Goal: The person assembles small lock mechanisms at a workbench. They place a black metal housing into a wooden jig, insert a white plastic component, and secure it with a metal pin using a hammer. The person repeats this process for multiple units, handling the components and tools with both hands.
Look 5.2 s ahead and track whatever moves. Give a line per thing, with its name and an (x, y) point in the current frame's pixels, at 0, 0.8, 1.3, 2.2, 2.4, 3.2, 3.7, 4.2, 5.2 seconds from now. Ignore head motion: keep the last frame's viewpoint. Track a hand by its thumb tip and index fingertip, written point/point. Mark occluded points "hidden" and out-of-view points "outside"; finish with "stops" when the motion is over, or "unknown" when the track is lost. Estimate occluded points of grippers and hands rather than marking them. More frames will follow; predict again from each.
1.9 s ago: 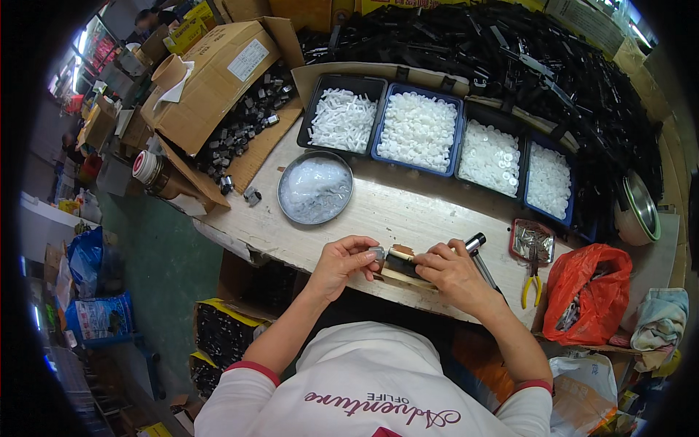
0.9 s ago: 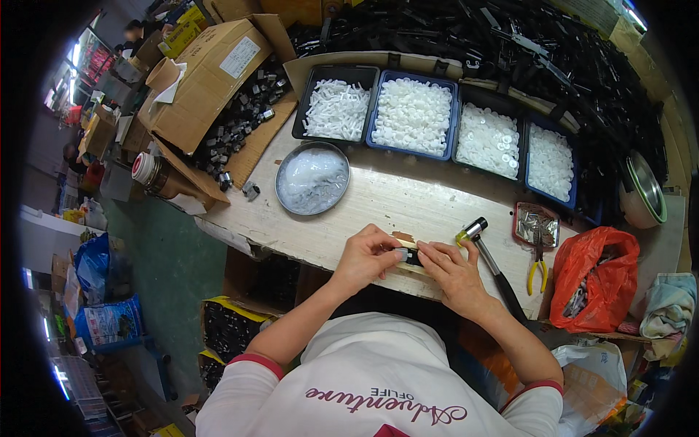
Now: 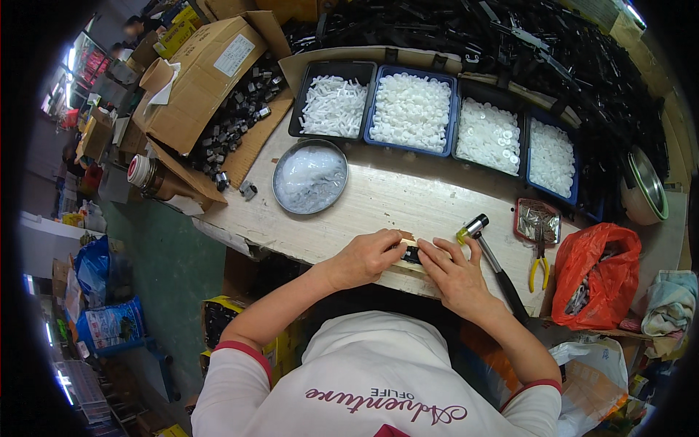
black lock housing: (414, 256) (421, 257) (432, 260) stops
white plastic gear: hidden hidden hidden (437, 229) (438, 231) (426, 235) (422, 239) (419, 240) (408, 250)
left hand: (396, 259)/(406, 246) (398, 247)/(394, 245) (406, 136)/(395, 130) (427, 227)/(432, 219) (430, 229)/(434, 221) (425, 240)/(431, 223) (419, 247)/(426, 229) (416, 246)/(422, 234) (404, 255)/(409, 244)
right hand: (433, 277)/(424, 255) (446, 268)/(442, 247) (528, 225)/(530, 219) (450, 232)/(452, 229) (447, 231)/(450, 229) (435, 229)/(440, 224) (426, 242)/(429, 237) (421, 243)/(426, 239) (416, 255)/(418, 251)

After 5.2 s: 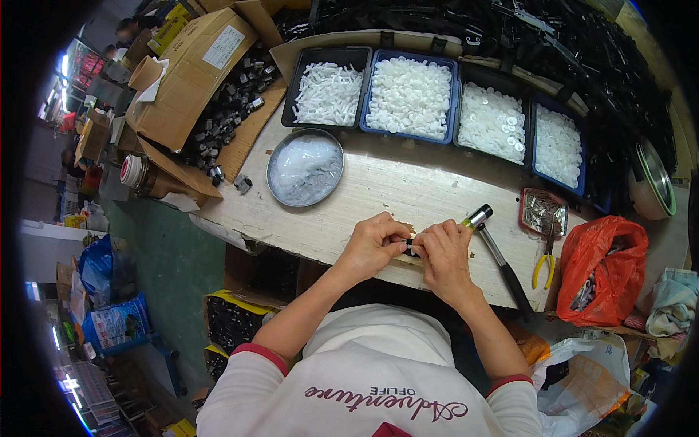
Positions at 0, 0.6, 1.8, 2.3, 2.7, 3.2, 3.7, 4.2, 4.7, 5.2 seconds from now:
black lock housing: (412, 249) (428, 251) (442, 255) stops
white plastic gear: hidden hidden hidden (444, 229) (440, 237) (436, 244) (432, 252) (430, 254) (428, 249) hidden
left hand: (404, 248)/(409, 236) (407, 250)/(410, 238) (475, 139)/(473, 142) (438, 229)/(447, 224) (435, 239)/(442, 233) (431, 245)/(438, 242) (426, 250)/(432, 248) (424, 254)/(431, 251) (422, 250)/(425, 246) (421, 252)/(422, 237)
right hand: (417, 248)/(419, 244) (455, 237)/(451, 230) (538, 208)/(540, 206) (460, 223)/(461, 224) (451, 228)/(456, 229) (453, 233)/(456, 235) (445, 245)/(447, 243) (449, 247)/(450, 245) (439, 246)/(437, 243) (437, 254)/(438, 248)

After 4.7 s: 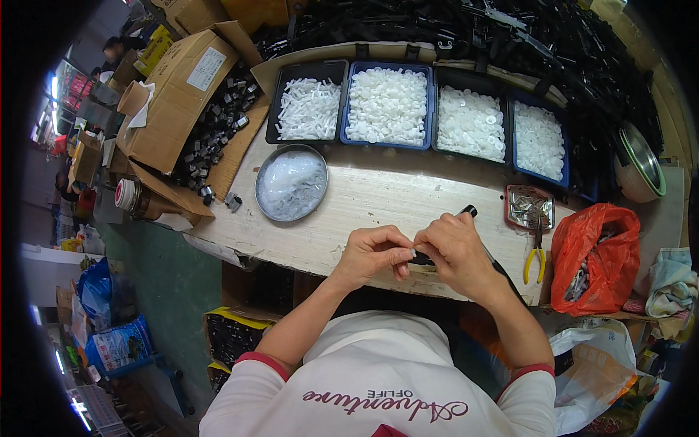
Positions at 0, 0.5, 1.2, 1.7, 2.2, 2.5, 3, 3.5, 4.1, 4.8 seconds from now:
white plastic gear: hidden hidden hidden hidden hidden (506, 195) (433, 247) (427, 247) (433, 261) hidden
left hand: (408, 254)/(411, 250) (408, 257)/(408, 242) (397, 263)/(400, 253) (517, 160)/(518, 153) (533, 145)/(535, 145) (506, 185)/(507, 184) (430, 250)/(438, 241) (428, 254)/(431, 244) (428, 265)/(430, 252) (410, 256)/(415, 247)
right hand: (424, 249)/(422, 247) (424, 257)/(424, 252) (469, 242)/(468, 235) (516, 207)/(516, 202) (528, 205)/(529, 203) (526, 211)/(528, 210) (452, 236)/(452, 235) (440, 241)/(444, 239) (442, 255)/(439, 254) (442, 262)/(445, 259)

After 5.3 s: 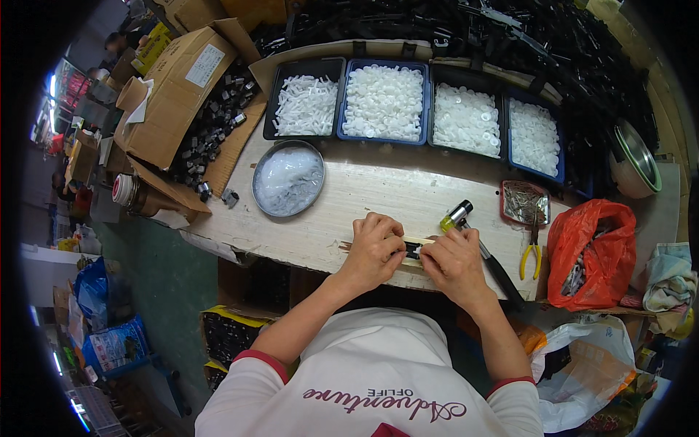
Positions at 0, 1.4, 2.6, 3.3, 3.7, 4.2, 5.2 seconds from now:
gray toothed bar: hidden hidden (610, 249) (534, 222) (410, 222) (412, 232) (430, 254)
small white plastic rod: hidden hidden (299, 156) (302, 163) (366, 208) (393, 230) hidden
left hand: (401, 256)/(401, 253) (407, 249)/(405, 235) (297, 150)/(299, 144) (306, 167)/(307, 160) (363, 211)/(368, 204) (388, 237)/(392, 227) (412, 260)/(412, 238)
right hand: (425, 256)/(427, 253) (579, 245)/(586, 235) (618, 248)/(619, 242) (532, 232)/(532, 222) (418, 233)/(415, 220) (419, 239)/(412, 231) (445, 251)/(448, 255)

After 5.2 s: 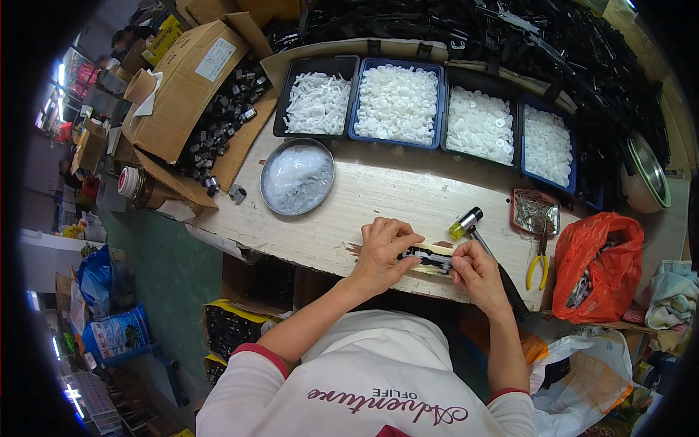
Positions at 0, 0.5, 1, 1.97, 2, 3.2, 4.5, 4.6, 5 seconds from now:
left hand: (418, 264)/(420, 243) (415, 264)/(416, 260) (408, 264)/(411, 260) (408, 264)/(410, 259) (408, 264)/(410, 259) (394, 261)/(408, 247) (390, 263)/(405, 254) (394, 266)/(408, 254) (399, 263)/(412, 249)
right hand: (453, 258)/(455, 261) (450, 260)/(459, 261) (470, 230)/(473, 229) (555, 216)/(558, 208) (556, 216)/(559, 208) (478, 257)/(486, 245) (479, 253)/(484, 240) stops

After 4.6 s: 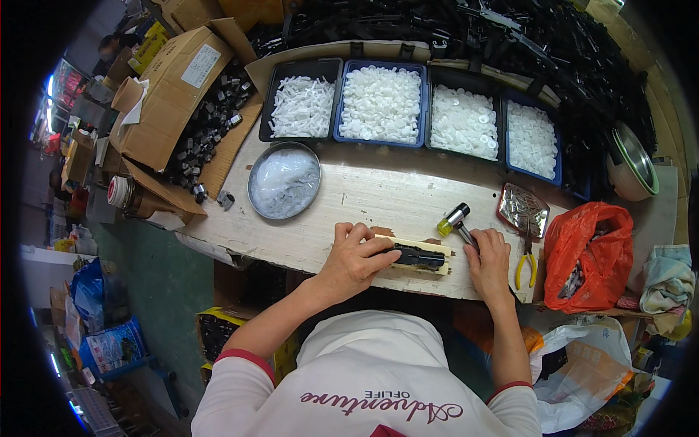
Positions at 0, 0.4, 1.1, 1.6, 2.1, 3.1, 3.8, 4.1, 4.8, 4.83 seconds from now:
black lock housing: (414, 258) (414, 258) (414, 258) (413, 256) (411, 254) (405, 252) (378, 245) (383, 248) (351, 303) (349, 304)
yellow-faced hammer: (481, 252) (481, 252) (487, 258) (491, 298) (482, 291) (461, 262) (484, 261) stops
yellow-handled pliers: (528, 258) (528, 258) (528, 258) (528, 258) (528, 258) hidden (529, 256) (450, 271) (413, 291) (411, 291)
black housing cover: (412, 253) (414, 252) (413, 254) (412, 253) (411, 251) (404, 250) (378, 245) (383, 248) (351, 303) (349, 304)
left hand: (384, 265)/(397, 252) (389, 262)/(401, 247) (375, 264)/(406, 254) (378, 262)/(409, 256) (379, 256)/(407, 239) (378, 266)/(370, 228) (381, 220)/(389, 201) (393, 250)/(399, 237) (370, 272)/(384, 283) (368, 273)/(381, 284)
right hand: (468, 248)/(472, 235) (469, 248)/(473, 234) (473, 250)/(475, 236) (459, 278)/(462, 261) (449, 276)/(455, 271) (437, 240)/(444, 242) (521, 261)/(528, 259) (445, 279)/(452, 274) (412, 303)/(420, 291) (409, 304)/(417, 292)

